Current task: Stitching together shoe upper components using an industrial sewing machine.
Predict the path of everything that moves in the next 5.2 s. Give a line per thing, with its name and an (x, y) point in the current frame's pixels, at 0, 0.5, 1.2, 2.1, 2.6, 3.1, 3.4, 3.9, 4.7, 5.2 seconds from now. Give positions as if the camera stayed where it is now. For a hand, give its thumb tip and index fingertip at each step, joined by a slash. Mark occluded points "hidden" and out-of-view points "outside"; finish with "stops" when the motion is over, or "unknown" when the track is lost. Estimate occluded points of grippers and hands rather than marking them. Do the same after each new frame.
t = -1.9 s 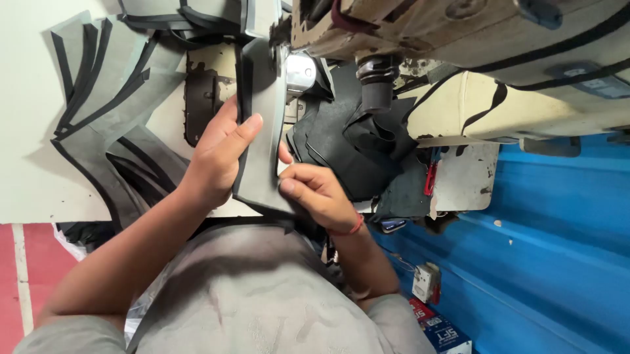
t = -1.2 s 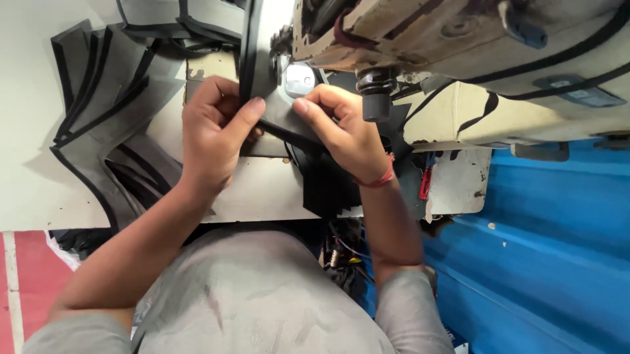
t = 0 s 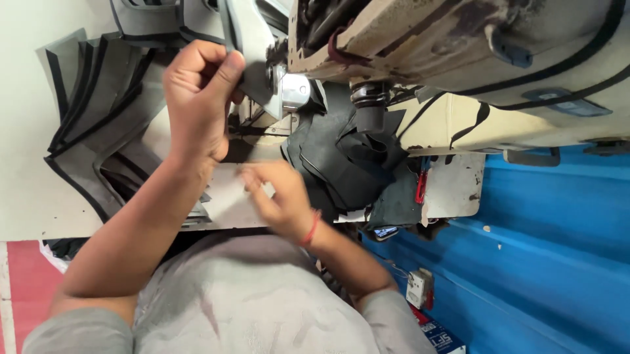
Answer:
grey L-shaped shoe panel with black trim: (252, 44) (238, 54) (238, 54) (238, 54) (238, 54) (238, 54) hidden hidden hidden hidden
grey L-shaped shoe panel with black trim: (75, 165) (75, 165) (75, 165) (194, 167) (184, 180) (202, 160) (216, 188) (219, 180) (243, 203) (250, 204)
black shoe lining piece: hidden (314, 166) (255, 222) (273, 277) (287, 274) (212, 187) (219, 159) (228, 207) (226, 199) hidden
left hand: (237, 55)/(233, 67) (241, 88)/(237, 89) (254, 214)/(260, 187) (258, 287)/(255, 273) (275, 295)/(269, 280) (202, 180)/(221, 174) (198, 179)/(219, 166) (214, 188)/(227, 169) (234, 132)/(245, 131) (261, 127)/(251, 100)
right hand: (246, 180)/(243, 175) (313, 145)/(315, 139) (258, 199)/(251, 185) (200, 231)/(200, 202) (220, 227)/(200, 214) (279, 180)/(270, 183) (251, 215)/(244, 193) (248, 212)/(250, 189) (274, 214)/(271, 217) (269, 218)/(265, 221)

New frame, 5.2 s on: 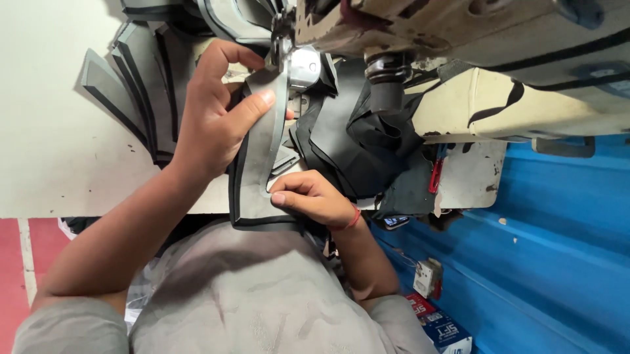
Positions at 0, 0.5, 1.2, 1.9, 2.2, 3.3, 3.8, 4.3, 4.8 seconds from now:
grey L-shaped shoe panel with black trim: (256, 182) (266, 153) (278, 80) (267, 52) (264, 28) (257, 30) stops
grey L-shaped shoe panel with black trim: hidden hidden hidden (183, 91) (183, 91) (183, 91) (242, 122) (215, 141) (214, 184)
black shoe lining piece: hidden hidden hidden hidden hidden (261, 247) (235, 168) (225, 170) (195, 180)
left hand: (270, 98)/(260, 68) (267, 102)/(265, 75) (259, 62)/(245, 52) (247, 110)/(249, 100) (247, 62)/(250, 63) (276, 235)/(266, 234) (216, 145)/(231, 140) (206, 136)/(224, 127) (183, 97)/(197, 99)
right hand: (276, 198)/(272, 202) (298, 171)/(296, 180) (304, 90)/(304, 102) (288, 93)/(281, 104) (283, 88)/(274, 99) (239, 149)/(240, 131) (284, 152)/(279, 139) (255, 181)/(249, 157) (254, 193)/(255, 195)

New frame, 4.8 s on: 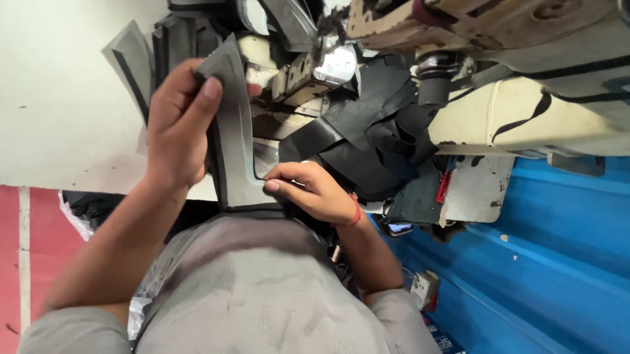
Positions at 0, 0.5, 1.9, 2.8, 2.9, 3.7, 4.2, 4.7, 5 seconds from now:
grey L-shaped shoe panel with black trim: (236, 172) (281, 177) (297, 63) (291, 57) (292, 55) (298, 65) (294, 64) (303, 65) (302, 54)
grey sewing machine lever: (576, 165) (576, 165) (576, 165) (576, 165) (576, 165) (555, 157) (572, 160) stops
left hand: (212, 82)/(225, 85) (289, 90)/(285, 63) (286, 37)/(273, 36) (279, 77)/(279, 61) (281, 77)/(282, 58) (301, 121)/(292, 92) (312, 134)/(311, 101) (292, 53)/(289, 40) (297, 29)/(303, 19)
right hand: (270, 185)/(270, 187) (297, 197)/(291, 197) (314, 88)/(308, 96) (339, 114)/(336, 107) (467, 142)/(470, 143) (503, 144)/(541, 143) (326, 106)/(322, 107) (328, 100)/(324, 102) (314, 96)/(309, 102)

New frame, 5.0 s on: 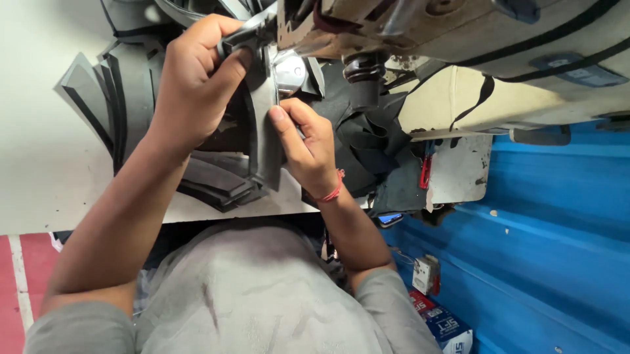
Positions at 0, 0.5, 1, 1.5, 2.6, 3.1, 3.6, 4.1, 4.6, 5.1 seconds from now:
grey L-shaped shoe panel with black trim: (260, 74) (256, 71) (247, 38) (238, 44) (238, 44) (238, 44) hidden hidden hidden hidden
grey L-shaped shoe panel with black trim: (166, 157) (166, 157) (166, 157) (166, 157) (166, 157) (151, 172) (182, 185) (181, 187) (190, 216) (248, 200)
black shoe lining piece: hidden hidden hidden hidden (261, 268) (264, 293) (211, 150) (172, 157) (206, 144) (231, 199)
left hand: (247, 53)/(252, 42) (243, 111)/(244, 107) (228, 70)/(232, 65) (218, 70)/(224, 52) (272, 266)/(279, 242) (264, 297)/(263, 280) (186, 161)/(207, 149) (186, 173)/(204, 150) (158, 120)/(173, 107) (252, 125)/(242, 92)
right hand: (275, 112)/(273, 119) (272, 105)/(268, 112) (268, 98)/(264, 118) (229, 218)/(223, 211) (185, 196)/(188, 165) (210, 198)/(202, 177) (258, 203)/(240, 187) (245, 199)/(237, 178) (240, 207)/(243, 210) (272, 209)/(268, 212)

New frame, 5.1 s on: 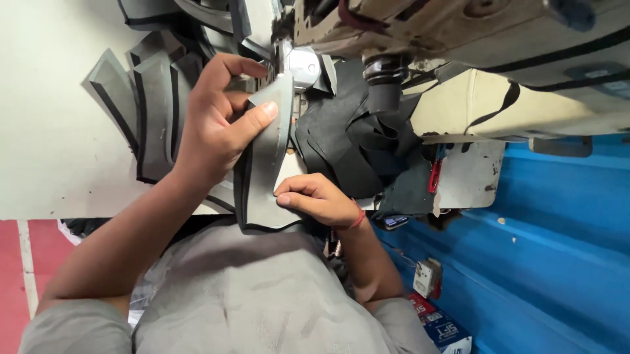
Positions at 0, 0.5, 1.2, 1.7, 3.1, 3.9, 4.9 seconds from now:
grey L-shaped shoe panel with black trim: (264, 187) (257, 165) (277, 97) (266, 65) (263, 71) (267, 76) (267, 62)
grey sewing machine lever: (560, 148) (560, 148) (560, 148) (560, 148) (531, 148) (552, 145) (552, 145)
left hand: (269, 111)/(260, 76) (260, 103)/(264, 75) (264, 92)/(250, 83) (258, 71)/(246, 66) (260, 114)/(259, 79) (297, 153)/(273, 112) (260, 36)/(268, 20)
right hand: (281, 200)/(277, 202) (279, 182)/(277, 190) (305, 97)/(309, 107) (287, 96)/(279, 91) (482, 142)/(515, 135) (296, 121)/(294, 114) (291, 110)/(284, 114)

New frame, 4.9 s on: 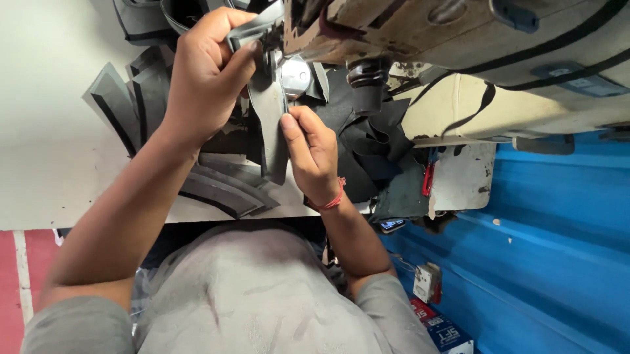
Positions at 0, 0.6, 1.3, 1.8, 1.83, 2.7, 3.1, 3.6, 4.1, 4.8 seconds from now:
grey L-shaped shoe panel with black trim: (264, 74) (261, 76) (258, 47) (243, 43) (243, 43) (243, 43) (243, 43) (243, 43) (243, 43) hidden
grey L-shaped shoe panel with black trim: (195, 158) (195, 158) (195, 158) (195, 158) (195, 158) (195, 158) (194, 152) (239, 109) (212, 158) (210, 150)
black shoe lining piece: hidden hidden hidden hidden hidden (278, 241) (297, 249) (264, 201) (191, 152) (184, 145)
left hand: (255, 49)/(262, 34) (245, 106)/(241, 99) (243, 82)/(244, 85) (243, 101)/(245, 87) (246, 115)/(248, 101) (283, 249)/(287, 229) (275, 291)/(278, 282) (247, 231)/(254, 225) (190, 149)/(220, 139) (197, 157)/(188, 114)
right hand: (287, 119)/(280, 123) (277, 116)/(272, 120) (279, 102)/(261, 109) (249, 194)/(249, 184) (265, 183)/(265, 176) (244, 162)/(258, 156) (209, 202)/(213, 181) (278, 151)/(271, 137) (258, 195)/(248, 170) (244, 173)/(242, 163)

